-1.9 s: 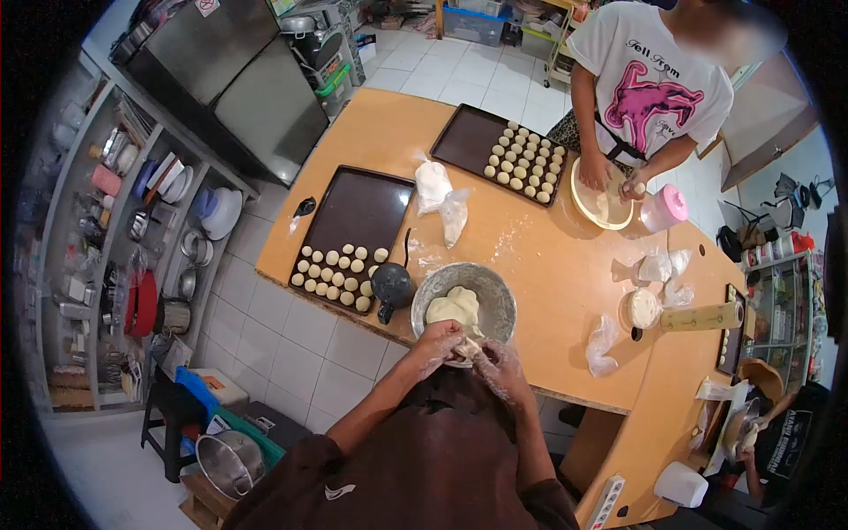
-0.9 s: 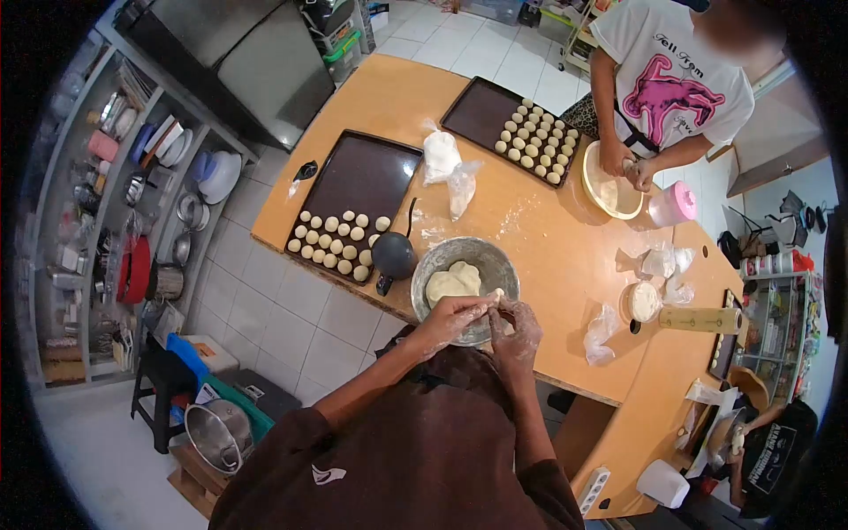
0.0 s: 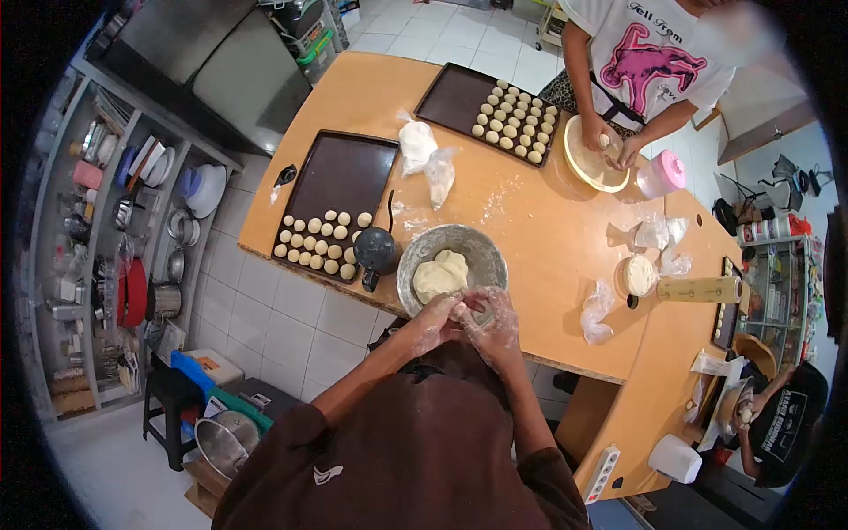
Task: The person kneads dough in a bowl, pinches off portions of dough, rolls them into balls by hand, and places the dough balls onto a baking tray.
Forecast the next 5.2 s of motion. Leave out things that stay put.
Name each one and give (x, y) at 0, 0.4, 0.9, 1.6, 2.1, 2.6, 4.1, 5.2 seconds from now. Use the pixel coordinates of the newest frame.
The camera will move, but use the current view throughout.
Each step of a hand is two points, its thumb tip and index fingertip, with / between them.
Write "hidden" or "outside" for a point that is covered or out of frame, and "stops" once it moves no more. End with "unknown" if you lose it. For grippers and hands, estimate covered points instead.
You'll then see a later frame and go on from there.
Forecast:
small dough ball: (461, 310) (441, 290) (450, 309) (458, 306) (470, 313) (490, 321) (449, 299) (457, 305)
left hand: (457, 288)/(474, 303) (437, 278)/(462, 290) (441, 296)/(453, 298) (450, 296)/(462, 298) (453, 297)/(465, 300) (463, 301)/(466, 304) (441, 293)/(454, 294) (451, 297)/(460, 303)
right hand: (463, 310)/(473, 297) (446, 319)/(450, 294) (453, 311)/(452, 289) (454, 311)/(454, 289) (473, 306)/(474, 296) (476, 309)/(479, 298) (446, 315)/(449, 287) (453, 316)/(463, 296)

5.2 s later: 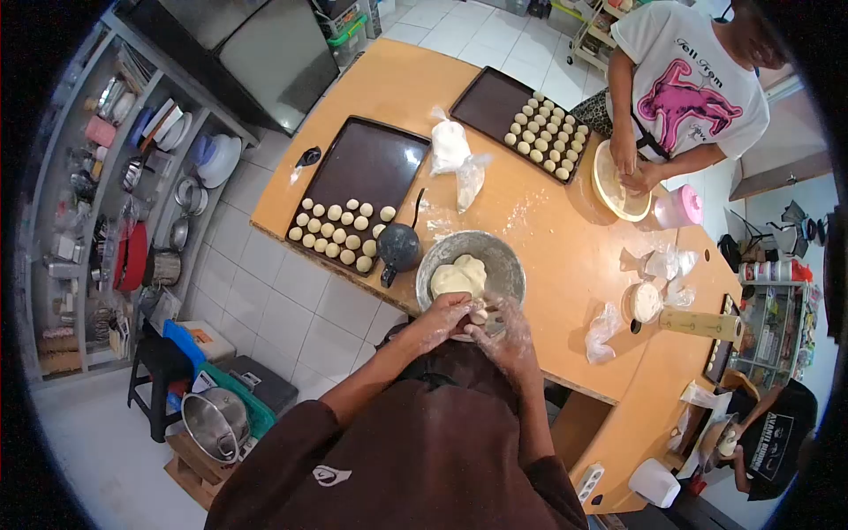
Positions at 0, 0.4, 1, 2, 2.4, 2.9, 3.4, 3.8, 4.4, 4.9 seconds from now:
left hand: (472, 305)/(480, 311) (467, 305)/(464, 321) (481, 310)/(484, 322) (476, 295)/(472, 305) (473, 300)/(469, 295) (470, 295)/(477, 307) (481, 313)/(484, 318) (483, 309)/(492, 310) (477, 304)/(481, 297) (476, 279)/(492, 290)
right hand: (475, 324)/(486, 306) (476, 331)/(489, 310) (479, 327)/(487, 314) (487, 314)/(493, 300) (487, 316)/(497, 296) (489, 320)/(493, 310) (503, 316)/(509, 307) (501, 323)/(508, 310) (489, 317)/(499, 307) (477, 320)/(481, 307)

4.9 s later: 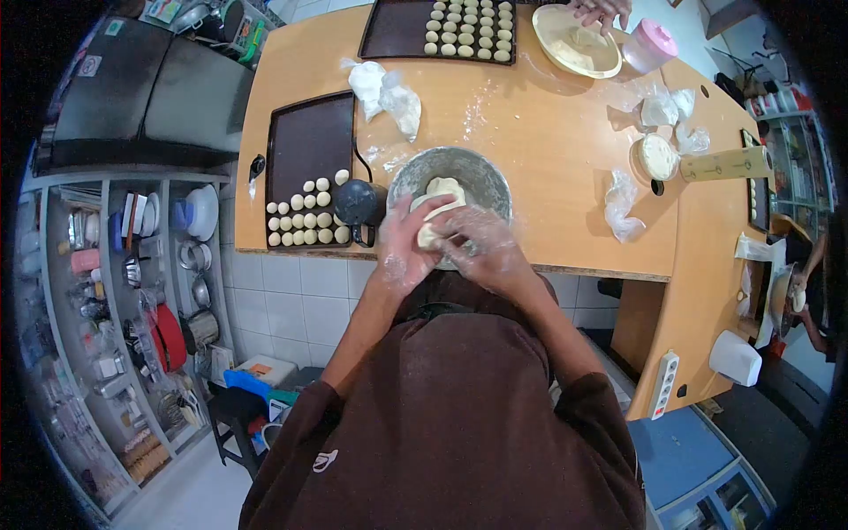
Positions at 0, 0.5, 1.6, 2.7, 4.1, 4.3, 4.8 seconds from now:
small dough ball: (429, 236) hidden hidden hidden hidden (414, 259) (390, 260)
left hand: (426, 199)/(453, 202) (451, 199)/(480, 194) (437, 210)/(476, 188) (407, 198)/(457, 162) (397, 205)/(465, 186) (383, 204)/(434, 182) (387, 223)/(434, 202)
right hand: (446, 243)/(445, 227) (436, 219)/(438, 160) (419, 242)/(404, 180) (418, 305)/(394, 250) (403, 300)/(380, 236) (393, 264)/(382, 195) (338, 263)/(340, 190)

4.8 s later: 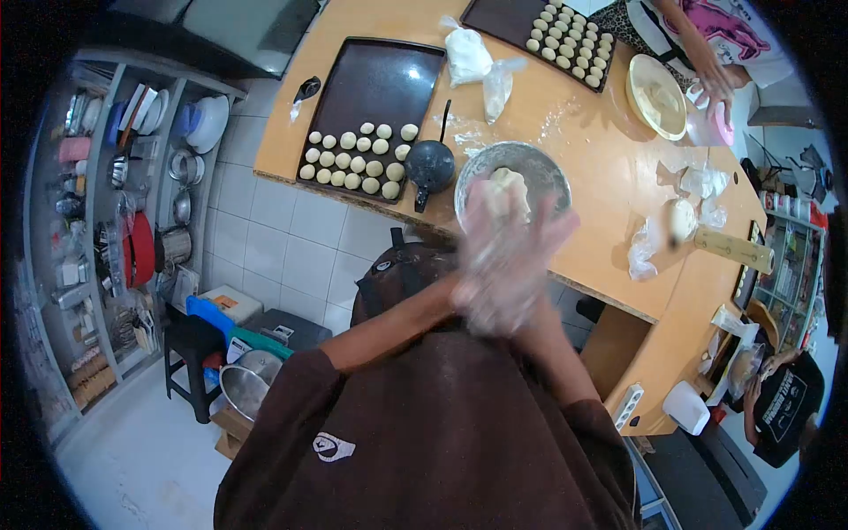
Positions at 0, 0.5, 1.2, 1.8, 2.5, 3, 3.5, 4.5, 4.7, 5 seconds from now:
small dough ball: (520, 251) (500, 245) hidden hidden (523, 217) (515, 225) (509, 234) (503, 211) hidden hidden
left hand: (518, 212)/(548, 205) (512, 175)/(556, 186) (532, 165)/(570, 174) (533, 175)/(563, 169) (500, 148)/(551, 151) (469, 193)/(526, 116) (499, 166)/(544, 147) (513, 158)/(539, 133) (511, 171)/(557, 166) (518, 173)/(556, 164)
right hand: (473, 237)/(500, 164) (469, 244)/(492, 170) (467, 263)/(477, 188) (510, 212)/(536, 153) (481, 224)/(508, 148) (461, 274)/(513, 169) (464, 263)/(506, 156) (462, 220)/(506, 135) (466, 242)/(492, 130) (503, 193)/(541, 158)

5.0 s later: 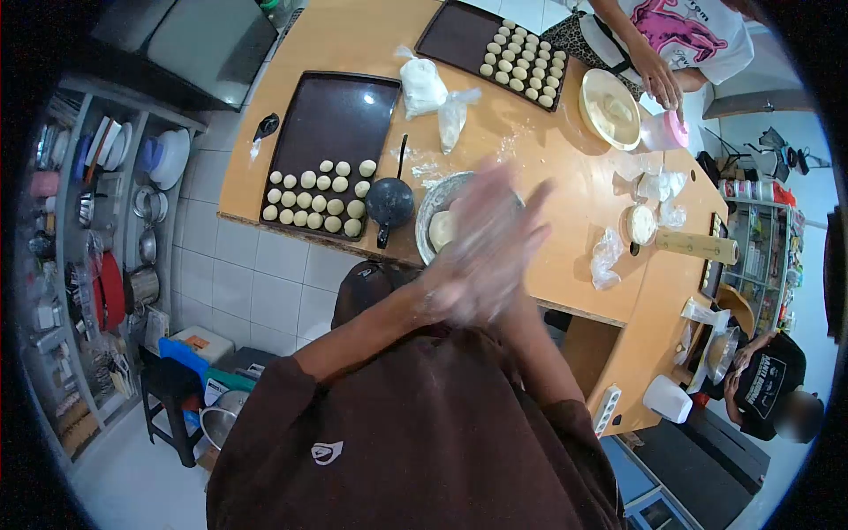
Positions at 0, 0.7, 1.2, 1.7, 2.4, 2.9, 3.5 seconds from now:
small dough ball: hidden hidden hidden (461, 251) (451, 241) (381, 220) (301, 159)
left hand: (476, 218)/(512, 200) (456, 206)/(507, 198) (471, 221)/(507, 213) (445, 202)/(495, 200) (453, 216)/(472, 223) (379, 198)/(404, 198) (308, 163)/(303, 155)
right hand: (462, 234)/(497, 194) (458, 254)/(477, 161) (441, 223)/(487, 180) (454, 233)/(485, 152) (488, 237)/(493, 205) (503, 254)/(508, 233) (491, 263)/(497, 245)

